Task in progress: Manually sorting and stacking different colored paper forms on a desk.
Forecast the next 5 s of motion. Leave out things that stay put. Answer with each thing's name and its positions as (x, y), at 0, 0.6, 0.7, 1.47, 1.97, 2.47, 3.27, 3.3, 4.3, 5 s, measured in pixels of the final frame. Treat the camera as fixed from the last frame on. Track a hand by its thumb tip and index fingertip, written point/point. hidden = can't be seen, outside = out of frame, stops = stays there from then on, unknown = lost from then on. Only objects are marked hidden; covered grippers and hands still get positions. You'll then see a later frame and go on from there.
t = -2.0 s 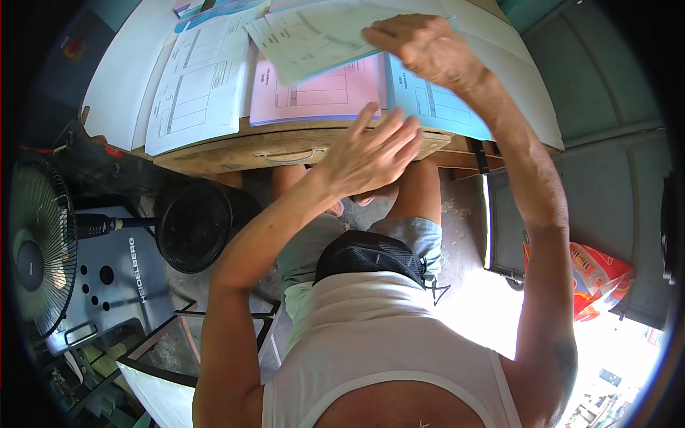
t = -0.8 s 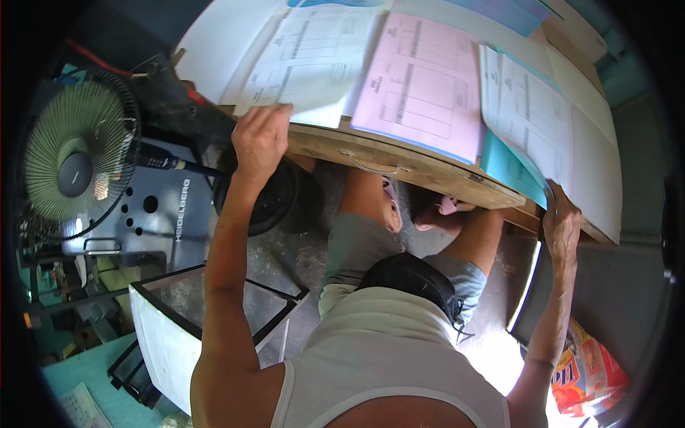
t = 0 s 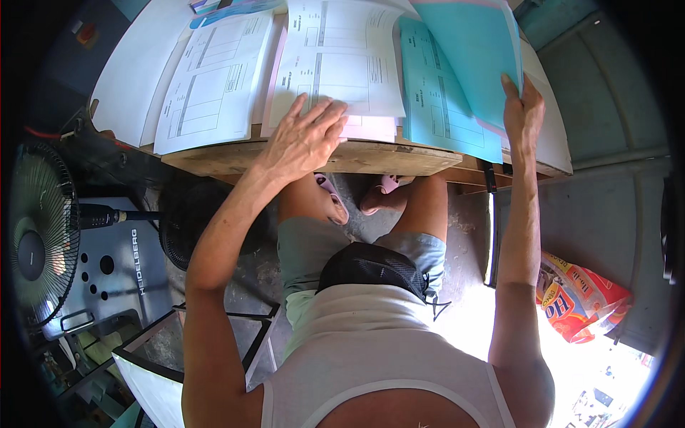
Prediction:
bundle of collated white, pink and blue forms: (476, 51) (340, 61) (336, 64) (457, 76) (454, 87) (465, 78) (440, 44) (421, 39) (405, 47) (455, 90)
white printed form: (212, 80) (212, 80) (212, 80) (212, 80) (212, 80) (239, 56) (334, 69) (333, 70) hidden hidden
left hand: (335, 137)/(342, 115) (326, 139)/(330, 127) (319, 130)/(326, 119) (433, 153)/(441, 141) (274, 142)/(251, 103) (256, 93)/(270, 67) (326, 135)/(334, 124) (326, 135)/(333, 125) (429, 158)/(437, 132) (250, 142)/(224, 106)
right hand: (507, 77)/(511, 69) (361, 128)/(362, 112) (357, 130)/(361, 112) (500, 139)/(488, 120) (491, 155)/(483, 140) (501, 127)/(505, 112) (470, 62)/(469, 48) (453, 61)/(448, 46) (486, 94)/(467, 75) (495, 161)/(484, 143)

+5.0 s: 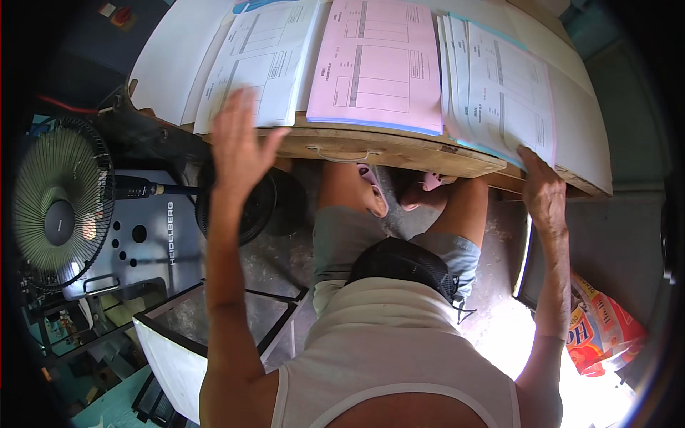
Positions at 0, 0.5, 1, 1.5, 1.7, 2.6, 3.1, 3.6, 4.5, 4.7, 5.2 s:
bundle of collated white, pink and blue forms: (499, 91) (509, 79) (536, 74) (387, 54) (384, 56) (498, 86) (499, 83) (516, 81) (381, 55) (379, 53) (413, 36)
white printed form: (259, 64) (257, 56) (378, 58) hidden hidden hidden hidden hidden hidden hidden hidden
white printed form: hidden hidden (251, 69) (251, 69) (251, 69) (251, 69) (251, 69) (337, 43) hidden hidden hidden
left hand: (287, 129)/(262, 93) (306, 86)/(325, 65) (354, 122)/(360, 107) (355, 128)/(357, 121) (364, 124)/(363, 114) (476, 151)/(477, 143) (241, 140)/(225, 112) (350, 96)/(378, 81) (363, 130)/(365, 125) (363, 122)/(365, 111) (466, 157)/(479, 127)
right hand: (535, 169)/(525, 149) (551, 144)/(555, 129) (563, 120)/(571, 104) (421, 114)/(408, 99) (406, 127)/(410, 114) (527, 162)/(519, 142) (535, 155)/(528, 137) (550, 137)/(555, 123) (406, 106)/(399, 98) (403, 119)/(404, 101) (488, 68)/(470, 53)

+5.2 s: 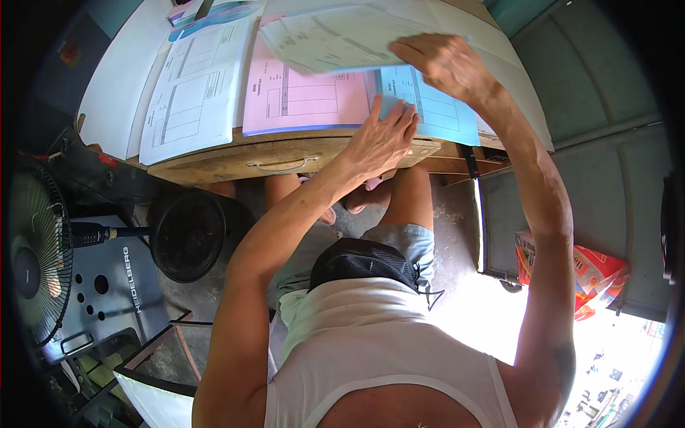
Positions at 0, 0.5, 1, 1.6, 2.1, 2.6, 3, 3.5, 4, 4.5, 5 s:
bundle of collated white, pink and blue forms: (342, 41) (459, 55) (488, 43) (419, 71) (421, 72) (436, 64) (451, 62) (403, 30) (315, 63) (377, 46) (423, 81)
white printed form: (195, 91) (195, 91) (195, 91) (195, 91) (195, 91) (215, 68) (307, 66) (306, 73) hidden hidden hidden
left hand: (405, 146)/(413, 116) (409, 151)/(413, 138) (410, 154)/(414, 138) (413, 141)/(414, 129) (209, 149)/(189, 126) (239, 97)/(251, 69) (301, 132)/(316, 121) (296, 132)/(303, 125) (294, 124)/(299, 111) (405, 143)/(413, 118) (402, 146)/(406, 132)
right hand: (415, 59)/(397, 48) (494, 93)/(493, 81) (530, 76)/(532, 68) (462, 136)/(450, 118) (471, 131)/(458, 115) (477, 103)/(480, 90) (487, 99)/(488, 90) (425, 43)/(424, 31) (339, 118)/(335, 97) (435, 67)/(419, 53) (457, 151)/(448, 132)

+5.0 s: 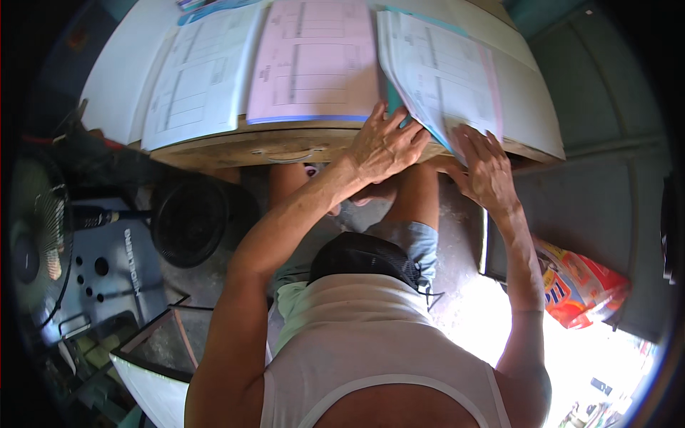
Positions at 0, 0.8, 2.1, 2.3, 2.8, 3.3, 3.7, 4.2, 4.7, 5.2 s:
bundle of collated white, pink and blue forms: (441, 77) (463, 69) (329, 52) (328, 41) (437, 66) (448, 72) (447, 69) (479, 70) (424, 7) (332, 50)
white printed form: (201, 77) (222, 53) hidden hidden hidden hidden hidden hidden hidden hidden
white printed form: hidden hidden (204, 75) (204, 75) (204, 75) (204, 75) (206, 70) (323, 52) (320, 60) hidden
left hand: (415, 142)/(420, 129) (255, 82)/(274, 61) (306, 117)/(314, 105) (380, 149)/(388, 134) (421, 151)/(431, 135) (323, 129)/(311, 97) (185, 128)/(183, 119) (320, 112)/(327, 98) (311, 124)/(321, 113) (314, 116)/(316, 105)
right hand: (472, 152)/(463, 132) (505, 115)/(508, 102) (354, 116)/(353, 98) (370, 69)/(361, 59) (490, 126)/(475, 106) (488, 147)/(477, 129) (492, 125)/(493, 117) (515, 115)/(519, 99) (457, 24)/(456, 17) (361, 107)/(359, 98)

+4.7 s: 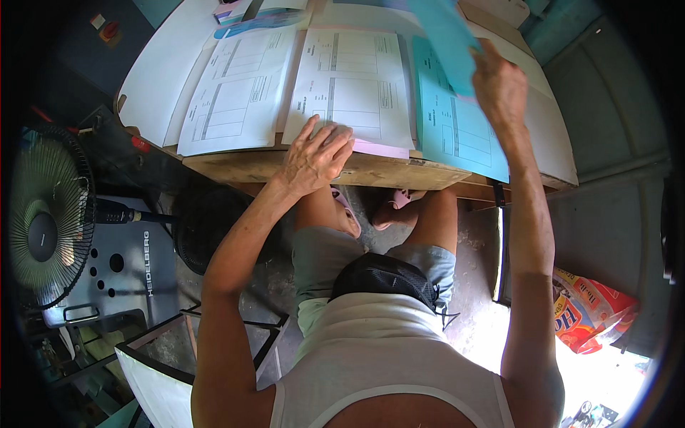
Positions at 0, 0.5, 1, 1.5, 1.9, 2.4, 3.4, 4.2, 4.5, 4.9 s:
bundle of collated white, pink and blue forms: (444, 41) (362, 80) (406, 54) (460, 88) (460, 105) (462, 105) (480, 60) (353, 77) (371, 51) (468, 101)
white printed form: (236, 91) (236, 91) (236, 91) (236, 91) (236, 91) (236, 91) (358, 83) hidden hidden hidden
left hand: (339, 148)/(349, 139) (344, 142)/(346, 131) (274, 117)/(256, 94) (314, 126)/(302, 99) (438, 174)/(444, 159) (386, 153)/(383, 129) (325, 146)/(341, 131) (349, 131)/(344, 124) (441, 184)/(444, 167) (443, 165)/(443, 161)
right hand: (474, 57)/(473, 50) (387, 135)/(386, 127) (470, 79)/(453, 60) (511, 142)/(499, 125) (497, 164)/(490, 148) (501, 168)/(494, 153) (514, 82)/(516, 74) (381, 126)/(378, 108) (424, 74)/(401, 58) (499, 155)/(486, 142)

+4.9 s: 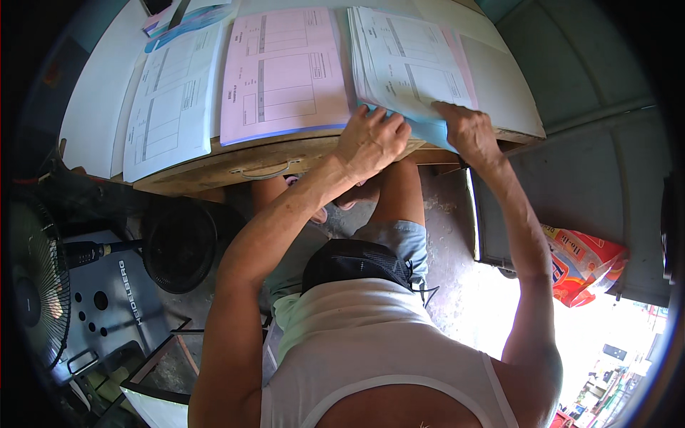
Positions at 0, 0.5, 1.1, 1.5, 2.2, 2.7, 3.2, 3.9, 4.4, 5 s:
bundle of collated white, pink and blue forms: (412, 64) (412, 66) (415, 53) (442, 59) outside (281, 51) (279, 41) (409, 69) (413, 58) (408, 2)
white printed form: (173, 102) (173, 102) (171, 95) (276, 49) (285, 72) hidden hidden hidden hidden hidden
left hand: (393, 136)/(393, 132) (384, 127)/(377, 114) (170, 154)/(168, 148) (285, 123)/(299, 105) (282, 137)/(287, 131) (275, 129)/(282, 120) (383, 171)/(391, 138) (401, 131)/(397, 127) (500, 369)/(549, 342) outside
right hand: (454, 116)/(438, 104) (429, 130)/(425, 115) (461, 106)/(461, 95) (481, 91)/(481, 79) (390, 14)/(388, 8) (312, 105)/(310, 94) (327, 62)/(312, 53) (439, 144)/(433, 120) (467, 126)/(459, 109) (505, 6)/outside

